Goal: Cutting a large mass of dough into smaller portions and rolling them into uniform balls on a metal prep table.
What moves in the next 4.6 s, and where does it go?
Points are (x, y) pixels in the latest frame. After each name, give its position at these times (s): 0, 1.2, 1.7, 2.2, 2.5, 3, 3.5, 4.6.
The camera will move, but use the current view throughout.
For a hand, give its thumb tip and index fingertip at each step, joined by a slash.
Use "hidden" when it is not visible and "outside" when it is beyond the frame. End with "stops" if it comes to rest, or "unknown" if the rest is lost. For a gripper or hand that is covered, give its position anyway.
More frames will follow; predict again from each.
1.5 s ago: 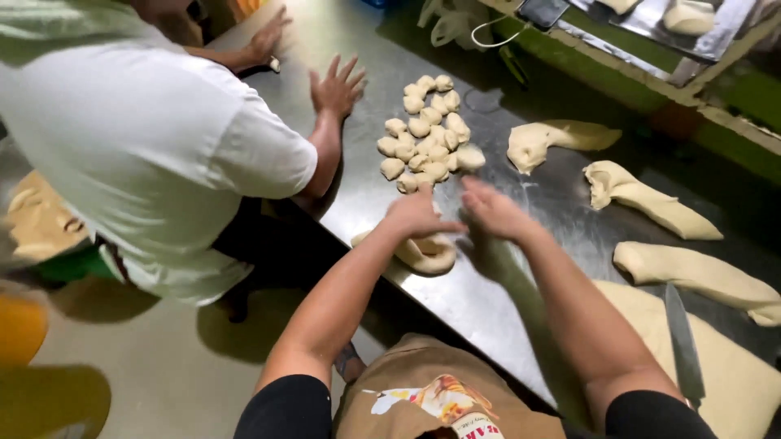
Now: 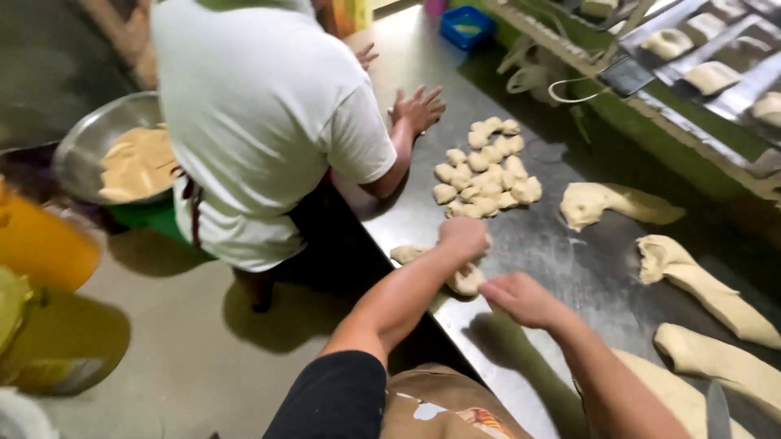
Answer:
rolled dough rope: (456, 276) (432, 265) (450, 275) (443, 268) (439, 264) (421, 254) (405, 245) (466, 233)
left hand: (494, 248)/(481, 243) (501, 272)/(495, 264) (502, 264)/(500, 237) (476, 244)/(467, 240) (496, 262)/(504, 219) (482, 228)/(472, 227) (481, 245)/(476, 246) (467, 230)/(459, 225)
right hand: (506, 278)/(496, 282) (503, 240)/(496, 242) (497, 249)/(490, 240) (473, 261)/(474, 271) (500, 240)/(492, 237) (485, 249)/(491, 265) (476, 212)/(477, 232) (460, 241)/(462, 254)

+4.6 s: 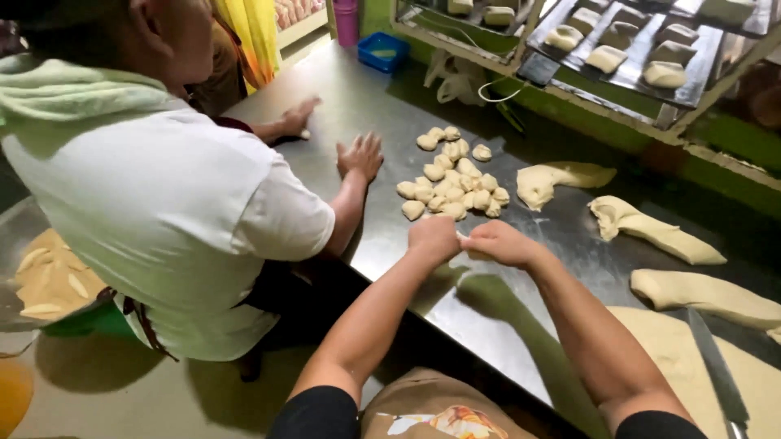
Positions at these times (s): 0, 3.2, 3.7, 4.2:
right hand: (460, 248)/(465, 259) outside unknown

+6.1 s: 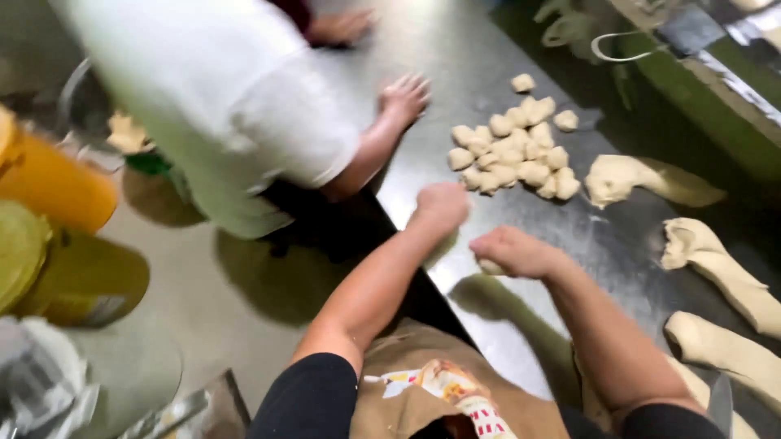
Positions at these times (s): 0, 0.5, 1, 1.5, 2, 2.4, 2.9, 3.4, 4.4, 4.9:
rolled dough rope: (439, 259) (437, 222) (414, 210) (423, 198) (433, 183) (428, 176) (423, 168) (407, 194) (379, 242) (443, 267)
left hand: (466, 207)/(462, 207) (466, 203)/(471, 193) (447, 189)/(434, 186) (452, 194)/(444, 193) (435, 203)/(441, 151) (425, 190)/(418, 186) (427, 180)/(422, 164) (402, 170)/(394, 176) (388, 265)/(372, 249) (466, 267)/(446, 261)
right hand: (478, 234)/(476, 251) (464, 176)/(462, 181) (444, 179)/(455, 164) (437, 158)/(442, 187) (434, 172)/(433, 169) (400, 169)/(407, 197) (430, 161)/(424, 156) (379, 217)/(389, 223) (656, 292)/(690, 283) (713, 257)/(725, 262)

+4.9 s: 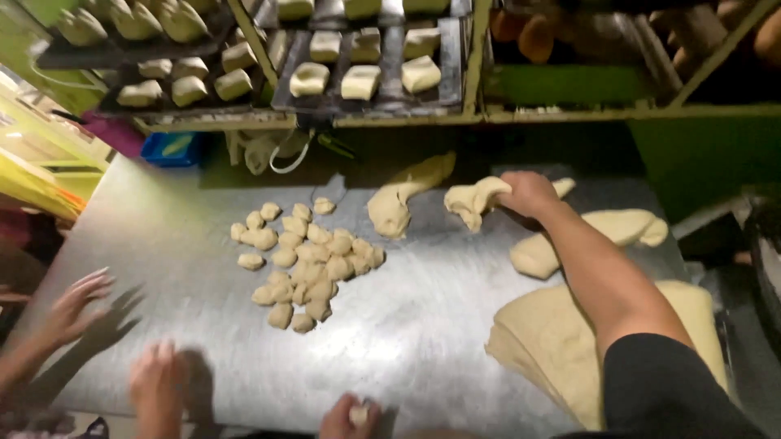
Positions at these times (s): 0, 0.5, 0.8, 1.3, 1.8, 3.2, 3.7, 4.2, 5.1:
tapered dough strip: (503, 193) (381, 372) (376, 394) (379, 352) (356, 339) (326, 396) (318, 407) (287, 431) (292, 395)
left hand: (374, 391)/(357, 405) (348, 346)/(356, 328) (353, 415)/(340, 385) (350, 356)/(338, 334) (288, 335)/(262, 324) (409, 361)/(403, 352) (335, 364)/(314, 368) (332, 416)/(308, 396) (364, 356)/(354, 354)
right hand: (493, 198)/(502, 192) (392, 388)/(398, 371) (385, 432)/(386, 383) (387, 354)/(406, 317) (375, 304)/(394, 270) (395, 377)/(388, 360) outside outside (353, 369)/(369, 367)

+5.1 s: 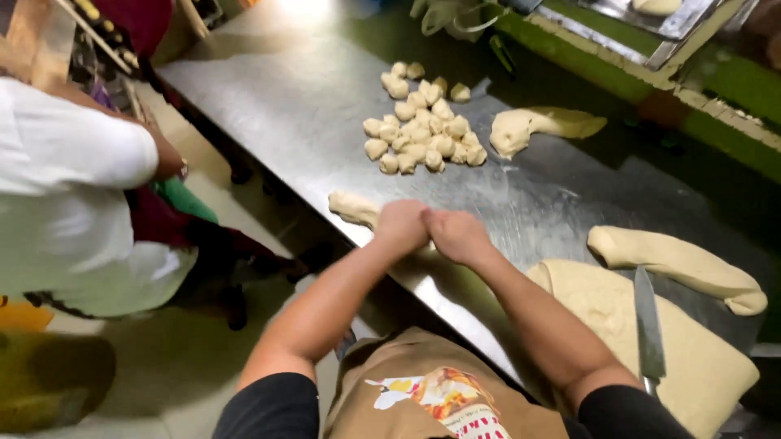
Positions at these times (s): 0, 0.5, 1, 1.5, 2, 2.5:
left hand: (428, 228)/(418, 224) (423, 232)/(421, 185) (398, 204)/(385, 207) (424, 232)/(419, 219) (395, 223)/(376, 209) (403, 235)/(400, 230)
right hand: (427, 218)/(431, 232) (429, 212)/(426, 203) (377, 258)/(382, 269) (421, 214)/(412, 208) (393, 239)/(391, 236) (395, 205)/(393, 213)

